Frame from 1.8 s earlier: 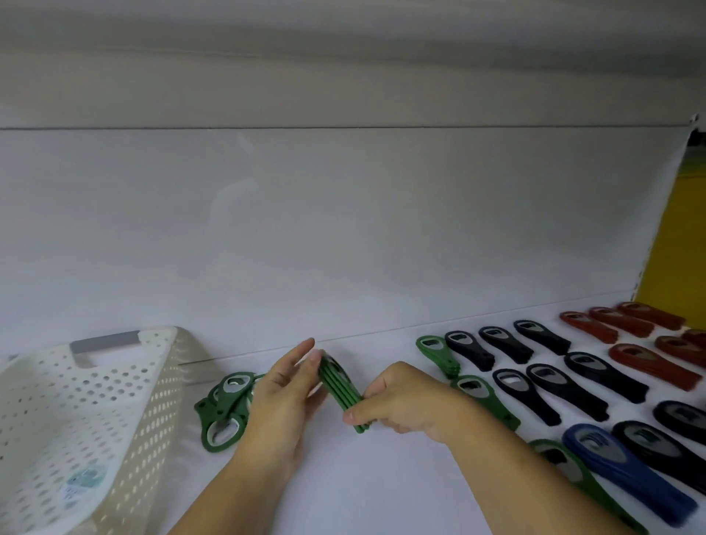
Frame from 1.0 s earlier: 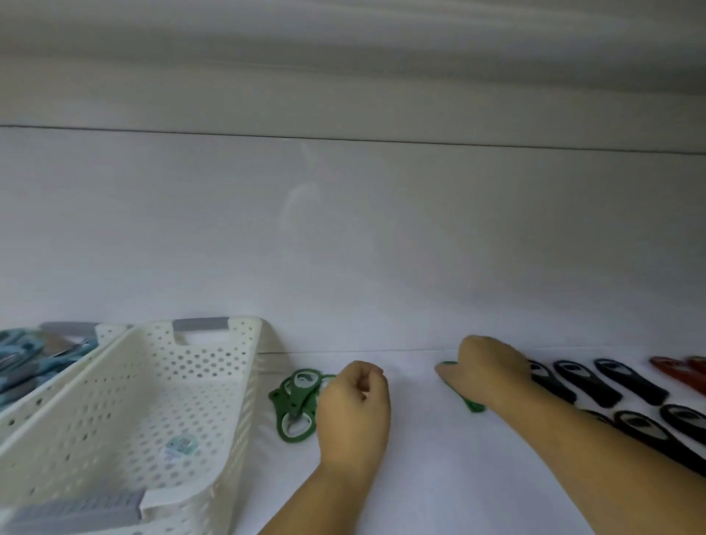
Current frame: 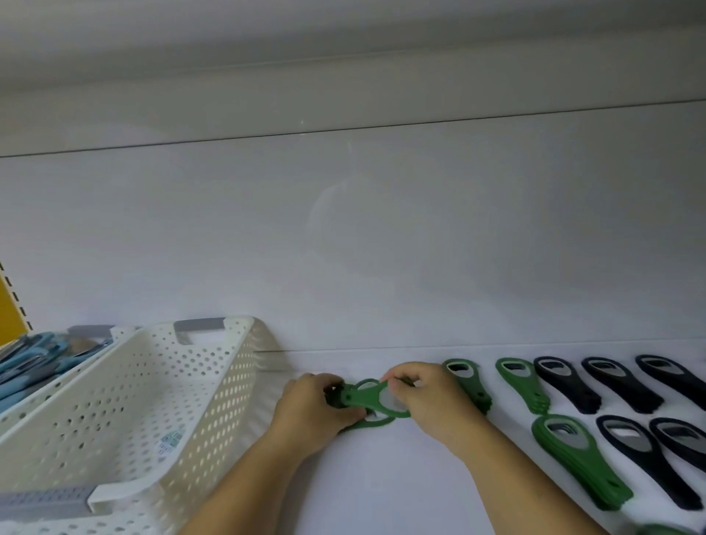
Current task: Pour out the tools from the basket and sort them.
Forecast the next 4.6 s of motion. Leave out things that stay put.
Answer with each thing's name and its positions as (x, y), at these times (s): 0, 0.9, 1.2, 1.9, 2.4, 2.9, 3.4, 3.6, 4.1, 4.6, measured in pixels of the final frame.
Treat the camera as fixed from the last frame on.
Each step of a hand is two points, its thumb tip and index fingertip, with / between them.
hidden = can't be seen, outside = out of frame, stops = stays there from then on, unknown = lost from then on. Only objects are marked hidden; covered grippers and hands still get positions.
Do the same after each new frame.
bunch of green bottle openers: (366, 403) (364, 412) (360, 416) (355, 412) (374, 419) (367, 431) (375, 427) (377, 420) (379, 410) (325, 370)
left hand: (371, 408)/(350, 393) (346, 415)/(353, 367) (332, 405)/(341, 365) (340, 364)/(343, 338) (380, 414)/(355, 396) (381, 426)/(358, 370) (376, 448)/(379, 376) (375, 443)/(389, 386) (377, 423)/(392, 411) (332, 369)/(330, 361)
right hand: (391, 378)/(377, 385) (403, 367)/(388, 372) (391, 382)/(384, 388) (352, 389)/(354, 391) (404, 369)/(391, 378) (371, 436)/(386, 394) (369, 449)/(389, 412) (369, 443)/(381, 392) (376, 416)/(372, 403) (383, 467)/(392, 430)

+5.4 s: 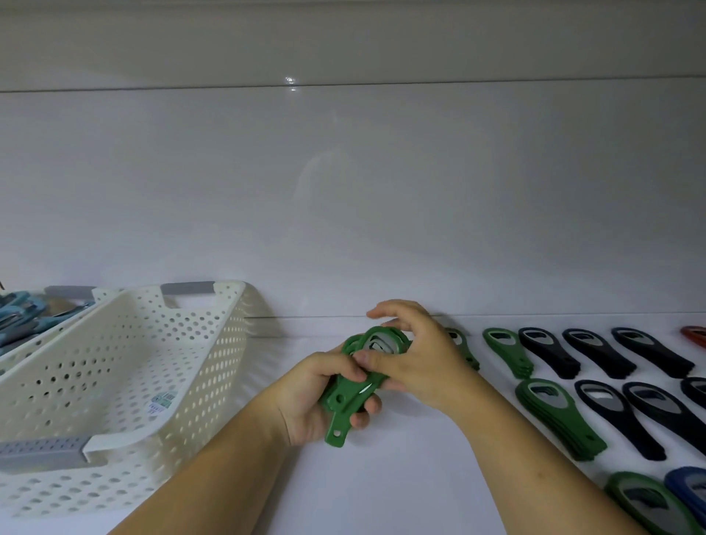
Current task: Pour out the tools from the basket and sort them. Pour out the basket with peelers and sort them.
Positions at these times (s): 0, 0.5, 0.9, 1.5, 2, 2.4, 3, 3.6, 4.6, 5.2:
bunch of green bottle openers: (359, 377) (337, 348) (356, 360) (380, 365) (367, 358) (382, 357) (501, 425) hidden hidden hidden
white perforated basket: (128, 395) (128, 395) (128, 395) (128, 395) (128, 395) (128, 395) (128, 395) (128, 395) (24, 404) outside
white perforated basket: (40, 320) (40, 320) (40, 320) (40, 320) (40, 320) (40, 320) (40, 320) (40, 320) outside hidden
bunch of blue peelers: (28, 317) (28, 317) (28, 317) (28, 317) (28, 317) (28, 317) (28, 317) (28, 317) outside hidden
left hand: (367, 388)/(392, 362) (359, 356)/(352, 311) (383, 362)/(372, 301) (403, 383)/(400, 322) (384, 353)/(374, 317) (378, 337)/(380, 306) (387, 373)/(404, 370) (321, 211)/(324, 217) outside unknown
right hand: (352, 347)/(365, 310) (332, 395)/(353, 402) (342, 396)/(338, 379) (354, 401)/(350, 380) (354, 403)/(369, 402) (377, 395)/(409, 412) (506, 465)/(537, 447) (292, 372)/(305, 360) (18, 469)/(62, 417) outside

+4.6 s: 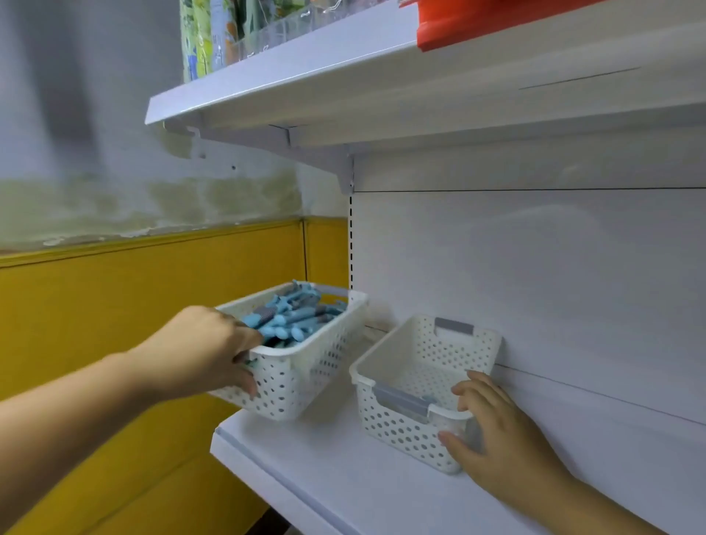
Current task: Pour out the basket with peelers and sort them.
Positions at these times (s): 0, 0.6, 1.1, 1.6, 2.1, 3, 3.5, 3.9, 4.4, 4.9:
white perforated basket: (426, 388) (346, 358) (336, 368) stops
white perforated basket: (289, 351) (239, 292) (529, 418) (567, 426) (566, 415) outside (361, 275) (353, 318) (364, 329) (364, 329)
bunch of pink peelers: hidden hidden hidden (547, 459) (509, 405) (566, 463) (566, 463) (566, 463) (556, 432) (613, 467)
bunch of blue peelers: (292, 315) (240, 243) (524, 368) (457, 403) (433, 401) stops
left hand: (248, 404)/(232, 369) (181, 347)/(155, 303) (589, 498)/(526, 454) (549, 459)/(536, 421) (535, 519)/(541, 434) (605, 498)/(604, 387) (328, 308)/(328, 306) (316, 344)/(323, 348) (548, 495)/(527, 450) (517, 339)/(521, 344)
right hand: (433, 429)/(448, 406) (340, 368)/(358, 335) (589, 373)/(555, 386) (541, 461)/(624, 395) (551, 437)/(588, 356) outside (504, 384)/(521, 339) (622, 453)/(658, 448) (531, 438)/(596, 408) (652, 474)/(653, 481)

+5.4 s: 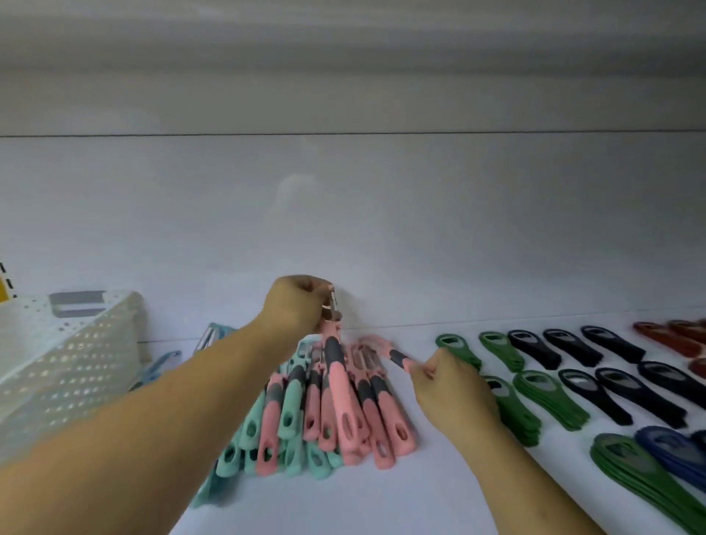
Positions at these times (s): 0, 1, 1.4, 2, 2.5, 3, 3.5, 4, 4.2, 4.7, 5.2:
bunch of pink peelers: (353, 395) (359, 398) (373, 405) (400, 391) (412, 386) (402, 384) (413, 374) (412, 379) stops
left hand: (327, 291)/(336, 294) (267, 316)/(273, 311) (342, 368)/(342, 361) (415, 398)/(390, 352) (424, 408)/(398, 343) (435, 457)/(411, 359) (461, 454)/(422, 343) (418, 362)/(405, 329) (400, 356)/(407, 354) (379, 373)/(378, 348) (391, 377)/(391, 348)
right hand: (410, 354)/(426, 372) (372, 389)/(385, 376) (384, 351)/(389, 371) (408, 366)/(425, 354) (428, 342)/(435, 368) (418, 352)/(412, 348) (427, 362)/(419, 360) (427, 363)/(413, 358) (427, 361)/(414, 347) (435, 364)/(417, 348) (420, 359)/(409, 355)

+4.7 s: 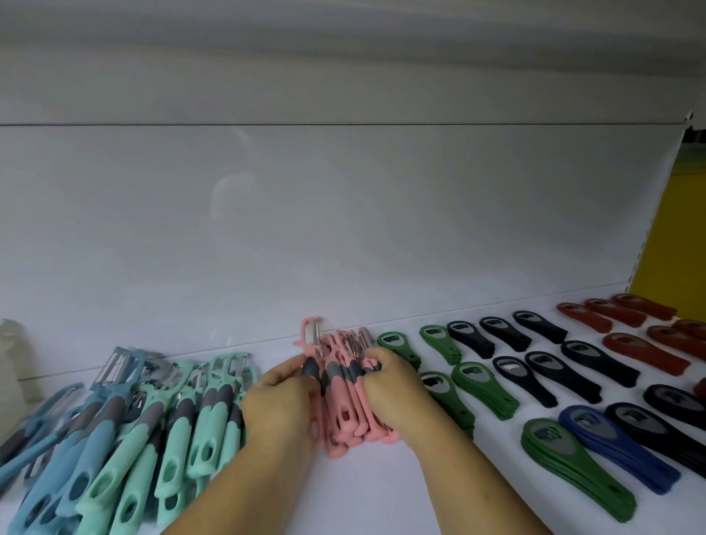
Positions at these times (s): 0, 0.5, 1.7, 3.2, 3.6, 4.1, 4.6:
bunch of mint green peelers: (180, 430) (180, 430) (180, 430) (217, 430) (222, 431) stops
bunch of blue peelers: (68, 439) (68, 439) (68, 439) (37, 485) (58, 481) (46, 476) (39, 464)
left hand: (313, 385)/(310, 358) (325, 389)/(325, 356) (345, 411)/(357, 393) (17, 456)/(24, 419) (149, 451)/(166, 407) (178, 456)/(175, 430) (165, 448)/(160, 438)
right hand: (372, 369)/(354, 353) (357, 364)/(347, 360) (354, 361)/(352, 365) (181, 458)/(172, 426) (168, 468)/(182, 423) (210, 418)/(222, 398) (233, 409)/(229, 390)

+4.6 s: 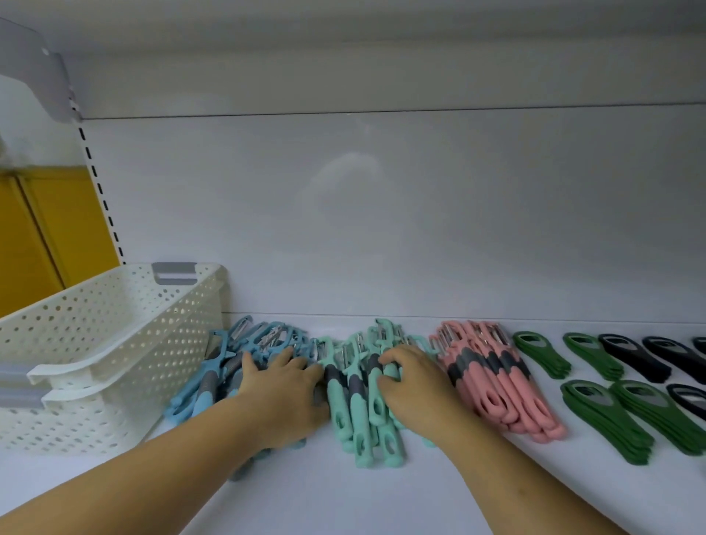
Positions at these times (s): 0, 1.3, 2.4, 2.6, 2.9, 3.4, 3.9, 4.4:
bunch of blue peelers: (245, 375) (233, 392) stops
left hand: (329, 387)/(319, 379) (374, 356)/(365, 328) (366, 374)/(353, 329) (340, 361)/(343, 344) (347, 359)/(347, 347) (355, 357)/(365, 329) (376, 481)/(375, 347) (401, 475)/(392, 348)
right hand: (383, 369)/(375, 352) (382, 364)/(391, 340) (389, 351)/(382, 353) (366, 363)/(360, 361) (368, 367)/(361, 354) (376, 362)/(364, 348) (377, 360)/(372, 344) (401, 371)/(383, 351)

